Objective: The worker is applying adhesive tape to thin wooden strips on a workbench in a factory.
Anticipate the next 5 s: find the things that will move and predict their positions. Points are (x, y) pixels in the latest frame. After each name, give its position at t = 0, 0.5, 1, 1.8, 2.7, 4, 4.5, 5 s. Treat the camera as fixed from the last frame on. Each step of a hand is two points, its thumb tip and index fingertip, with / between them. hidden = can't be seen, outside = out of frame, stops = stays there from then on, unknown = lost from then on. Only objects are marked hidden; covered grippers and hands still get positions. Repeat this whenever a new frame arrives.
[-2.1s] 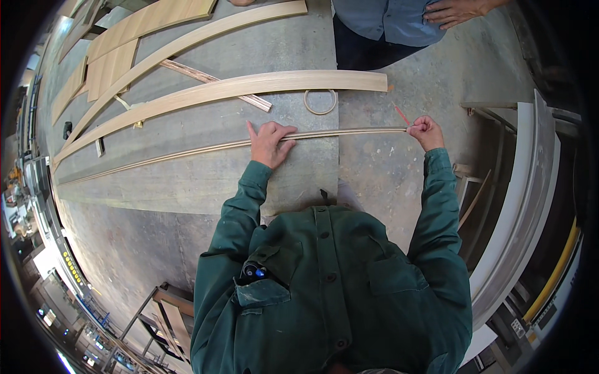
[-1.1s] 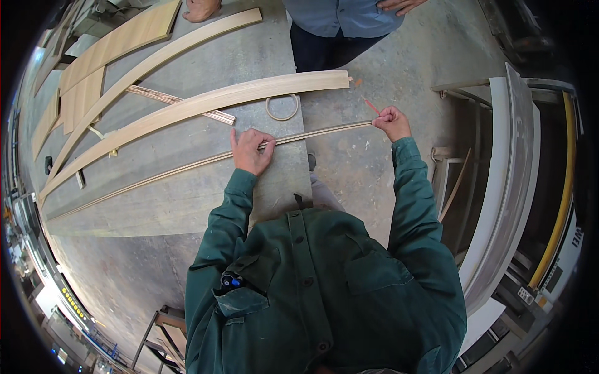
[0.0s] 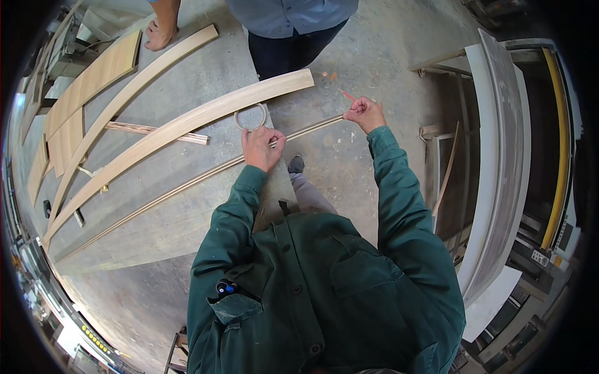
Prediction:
bundle of long thin wooden strips: (212, 172) (213, 170) (213, 171) (213, 171) (213, 170) (189, 183) (196, 179) (208, 166)
left hand: (283, 140)/(280, 140) (284, 141)/(281, 137) (284, 145)/(282, 138) (285, 145)/(282, 138) (285, 144)/(281, 138) (265, 152)/(259, 148) (262, 152)/(256, 148) (245, 139)/(239, 136)
right hand: (344, 116)/(353, 110) (346, 114)/(351, 107) (347, 113)/(355, 106) (349, 113)/(357, 108) (337, 120)/(339, 116) (277, 147)/(276, 141) (301, 146)/(289, 132) (310, 111)/(324, 101)

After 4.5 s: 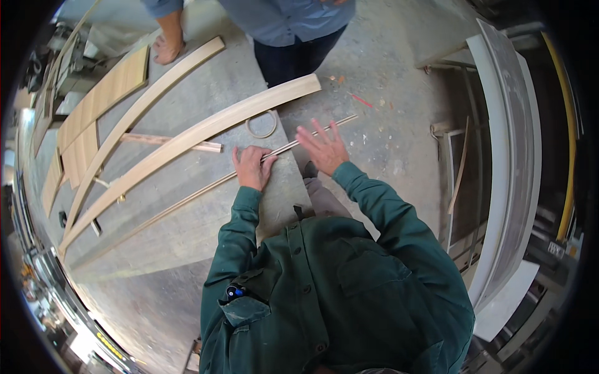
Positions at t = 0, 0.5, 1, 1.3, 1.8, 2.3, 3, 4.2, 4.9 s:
bundle of long thin wooden strips: (212, 186) (222, 173) (265, 136) (264, 135) (192, 197) (195, 190) (220, 157) (186, 182) (180, 210)
left hand: (275, 157)/(268, 153) (258, 146)/(252, 143) (258, 135)/(252, 134) (256, 132)/(252, 135) (225, 176)/(220, 179) (225, 171)/(221, 172) (218, 167)/(210, 157) (188, 188)/(186, 177) (196, 209)/(199, 205)
right hand: (312, 150)/(300, 136) (320, 115)/(332, 105) (321, 105)/(323, 101) (307, 110)/(333, 99) (331, 127)/(349, 111) (277, 166)/(282, 143) (321, 255)/(327, 255) (297, 244)/(304, 240) (298, 275)/(306, 272)

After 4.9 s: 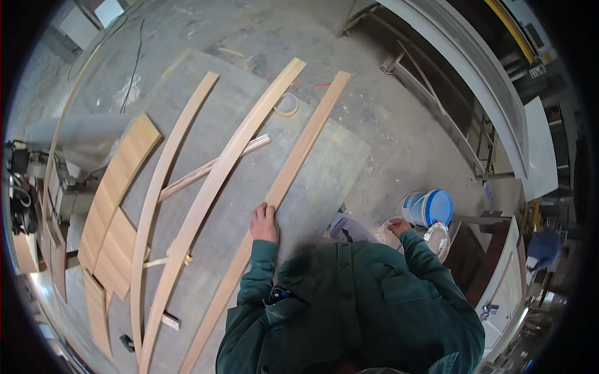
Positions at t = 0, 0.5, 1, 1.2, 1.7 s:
bundle of long thin wooden strips: (256, 228) (249, 240) (236, 256) (232, 257) (210, 281)
left hand: (271, 216)/(273, 209) (268, 217)/(270, 207) (265, 205)/(261, 203) (262, 204)/(259, 201) (289, 286)/(273, 284)
right hand: (386, 226)/(389, 221) (356, 175)/(358, 154) (314, 128)/(304, 109) (303, 151)/(288, 133) (265, 202)/(241, 191)

